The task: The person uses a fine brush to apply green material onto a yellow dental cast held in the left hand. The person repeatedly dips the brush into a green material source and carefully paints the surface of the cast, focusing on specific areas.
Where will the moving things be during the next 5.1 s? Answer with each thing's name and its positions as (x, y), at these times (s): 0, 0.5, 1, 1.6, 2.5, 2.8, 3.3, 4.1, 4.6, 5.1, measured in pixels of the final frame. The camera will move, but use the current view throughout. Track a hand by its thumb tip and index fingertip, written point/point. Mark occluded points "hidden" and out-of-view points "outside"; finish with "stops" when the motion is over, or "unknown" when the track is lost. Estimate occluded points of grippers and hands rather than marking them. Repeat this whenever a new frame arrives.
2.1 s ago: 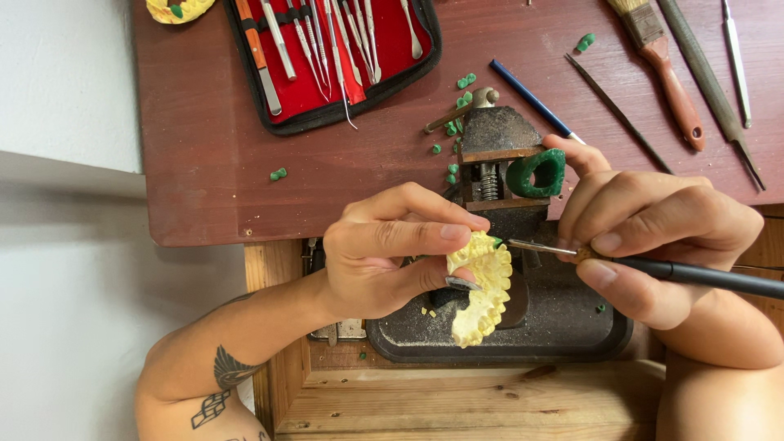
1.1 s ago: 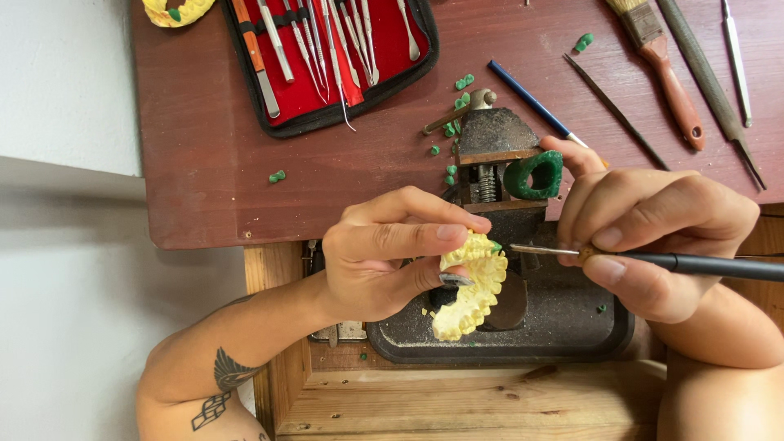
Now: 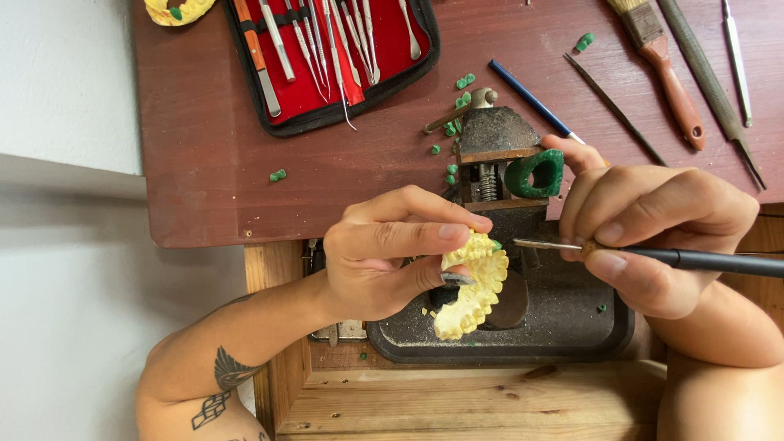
yellow dental cast: (483, 284) (483, 282) (484, 282) (485, 284) (485, 284) (484, 284) (485, 284) (470, 268) stops
black-handled wax pen with metal tip: (662, 257) (663, 254) (661, 256) (659, 256) (663, 256) (665, 254) (661, 256) (697, 148) stops
left hand: (461, 267)/(460, 233) (462, 268)/(459, 235) (464, 267)/(462, 235) (461, 270)/(460, 237) (466, 270)/(462, 237) (464, 267)/(460, 233) (462, 269)/(455, 231) (443, 256)/(434, 176) (441, 242)/(447, 179) (446, 248)/(452, 183)
right hand: (597, 252)/(621, 240) (593, 252)/(615, 240) (592, 253)/(610, 237) (591, 252)/(612, 240) (594, 252)/(615, 237) (598, 252)/(622, 237) (594, 255)/(611, 243) (654, 156)/(667, 130) (644, 156)/(657, 130) (648, 154)/(661, 128)

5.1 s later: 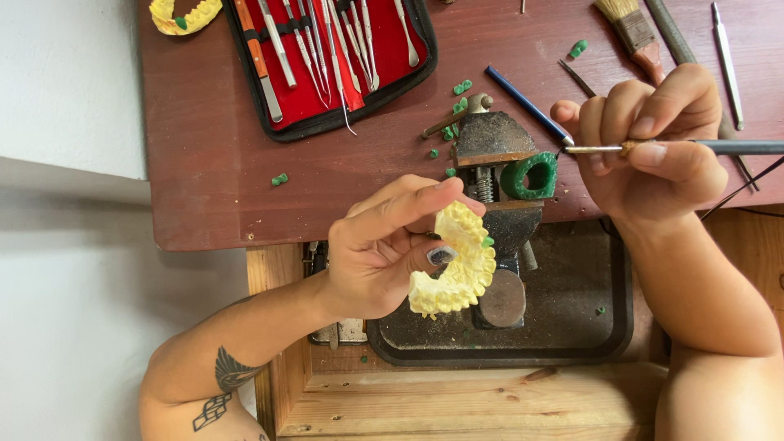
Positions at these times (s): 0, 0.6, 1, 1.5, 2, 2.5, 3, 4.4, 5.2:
yellow dental cast: (468, 263) (467, 266) (463, 264) (465, 264) (473, 280) (474, 279) (474, 278) (478, 282) (488, 286)
black-handled wax pen with metal tip: (686, 147) (686, 148) (688, 149) (689, 149) (689, 148) (689, 147) (691, 148) (665, 267) (647, 281)
left hand: (445, 248)/(450, 185) (441, 247)/(451, 208) (429, 243)/(449, 196) (439, 248)/(443, 192) (445, 258)/(457, 207) (449, 259)/(458, 203) (446, 258)/(458, 201) (455, 264)/(460, 207) (459, 273)/(456, 224)
right hand: (640, 156)/(652, 132) (637, 158)/(649, 134) (636, 155)/(649, 134) (637, 157)/(648, 135) (636, 157)/(648, 135) (636, 155)/(648, 133) (638, 156)/(650, 135) (605, 272)/(626, 257) (587, 276)/(611, 264)

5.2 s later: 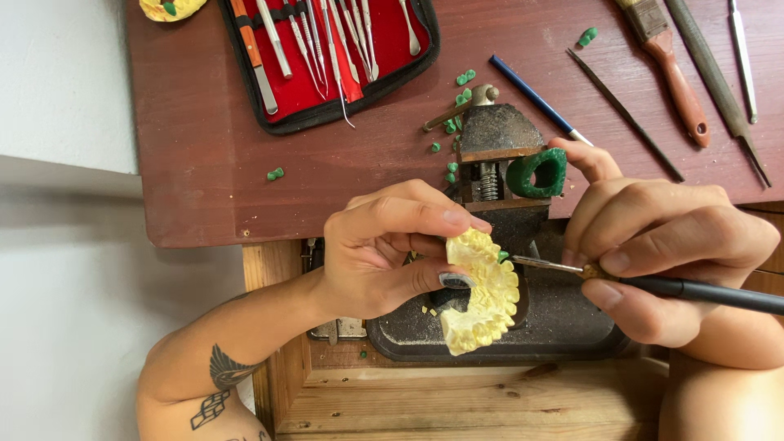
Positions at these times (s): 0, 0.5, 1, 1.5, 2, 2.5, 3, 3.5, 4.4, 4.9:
yellow dental cast: (491, 289) (491, 290) (489, 288) (485, 281) (484, 280) stops
black-handled wax pen with metal tip: (659, 285) (658, 285) (661, 283) (663, 274) (659, 270) (657, 270) (658, 267) (658, 267) (708, 171) (697, 146)
left hand: (460, 275)/(458, 224) (460, 277)/(457, 227) (458, 274)/(458, 223) (455, 265)/(465, 202) (456, 260)/(467, 200) (457, 263)/(467, 200) (454, 266)/(466, 198) (457, 260)/(467, 200) (453, 255)/(462, 192) (451, 265)/(464, 196)
right hand: (595, 278)/(621, 267) (592, 274)/(623, 266) (595, 274)/(626, 267) (597, 276)/(621, 262) (593, 272)/(616, 262) (595, 271)/(618, 257) (596, 274)/(618, 259) (595, 271)/(616, 260) (671, 176)/(689, 152) (653, 152)/(667, 129)

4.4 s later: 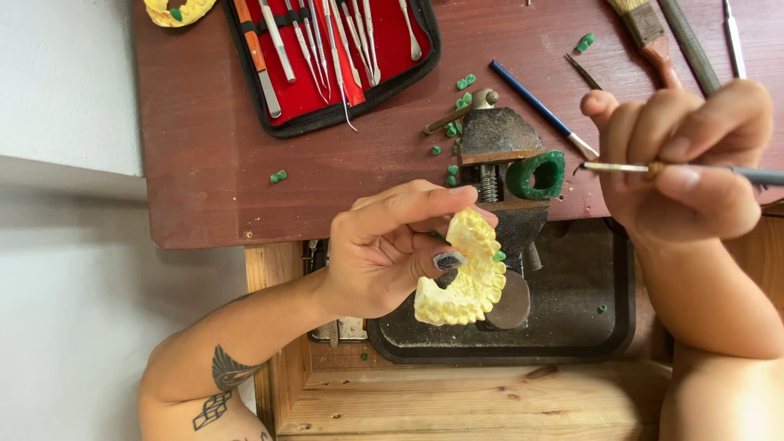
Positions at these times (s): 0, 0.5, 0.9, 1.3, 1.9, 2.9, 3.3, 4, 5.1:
yellow dental cast: (479, 273) (481, 277) (481, 278) (481, 278) (482, 279) (485, 282) (495, 291) stops
black-handled wax pen with metal tip: (704, 173) (694, 149) (695, 147) (697, 146) (700, 148) (715, 181) (668, 268) (661, 267) (660, 266)
left hand: (456, 255)/(464, 193) (453, 265)/(466, 198) (454, 266)/(467, 197) (454, 264)/(466, 200) (455, 263)/(467, 202) (456, 267)/(462, 208) (459, 277)/(461, 235) stops
right hand: (669, 178)/(686, 154) (651, 154)/(664, 132) (649, 151)/(662, 132) (649, 151)/(662, 132) (653, 151)/(664, 132) (675, 189)/(693, 163) (606, 271)/(629, 255) (597, 269)/(620, 259) (597, 265)/(621, 254)

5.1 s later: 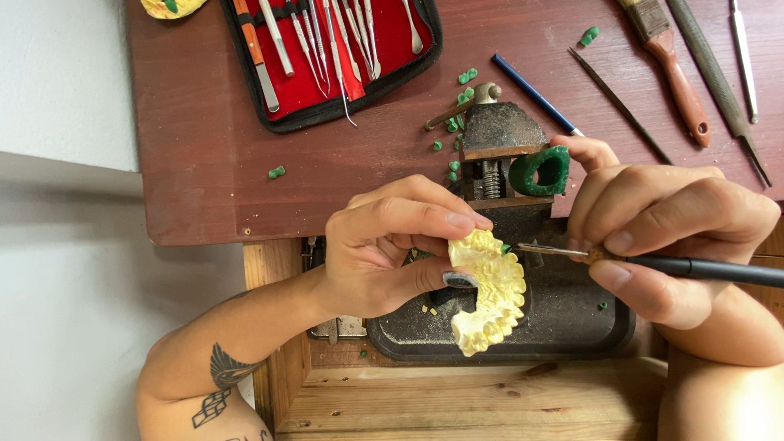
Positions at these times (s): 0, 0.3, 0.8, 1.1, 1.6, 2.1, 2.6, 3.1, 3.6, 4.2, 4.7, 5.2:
yellow dental cast: (496, 289) (497, 289) (496, 287) (496, 285) (494, 282) (492, 281) (492, 281) (491, 280) (490, 280) (492, 281) (490, 280) (479, 271)
black-handled wax pen with metal tip: (665, 265) (666, 263) (668, 262) (669, 260) (668, 262) (667, 262) (667, 259) (668, 257) (670, 258) (671, 259) (672, 262) (712, 199)
left hand: (459, 275)/(461, 230) (457, 275)/(462, 229) (456, 274)/(460, 224) (460, 273)/(459, 222) (460, 268)/(462, 214) (458, 265)/(466, 208) (458, 267)/(466, 207) (458, 265)/(465, 205) (456, 265)/(464, 205) (458, 265)/(460, 209) (455, 261)/(460, 209) (451, 255)/(462, 190)
right hand: (600, 263)/(625, 253) (599, 263)/(623, 252) (606, 263)/(629, 251) (604, 263)/(626, 252) (601, 263)/(623, 252) (599, 266)/(621, 250) (602, 263)/(622, 247) (607, 261)/(624, 242) (607, 261)/(622, 246) (609, 263)/(624, 248) (606, 264)/(627, 249) (672, 219)/(693, 180)

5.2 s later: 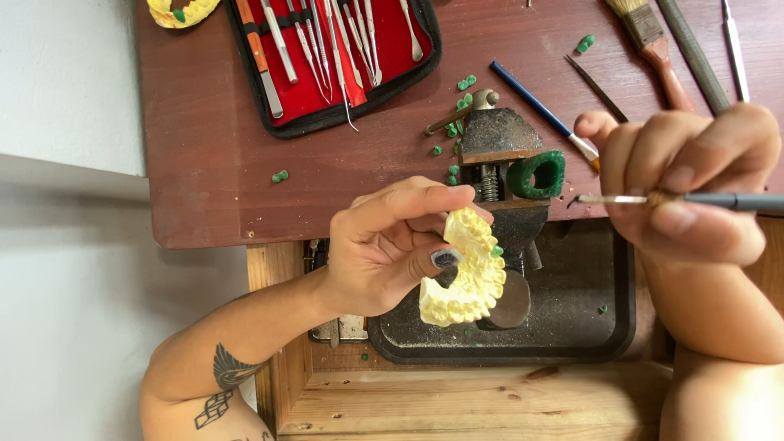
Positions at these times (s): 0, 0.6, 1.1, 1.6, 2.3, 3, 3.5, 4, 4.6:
yellow dental cast: (479, 271) (461, 260) (469, 260) (471, 262) (473, 262) (473, 266) (466, 254) (478, 252) (480, 254)
black-handled wax pen with metal tip: (704, 200) (695, 149) stops
left hand: (452, 255)/(462, 192) (431, 266)/(452, 210) (430, 250)/(470, 219) (450, 313)/(476, 213) (434, 317)/(471, 252) (456, 327)/(464, 196) (442, 307)/(430, 188) (438, 302)/(466, 256) (456, 303)/(471, 257)
right hand: (666, 220)/(686, 182) (656, 159)/(669, 134) (652, 158)/(665, 132) (652, 154)/(665, 132) (652, 164)/(665, 136) stops

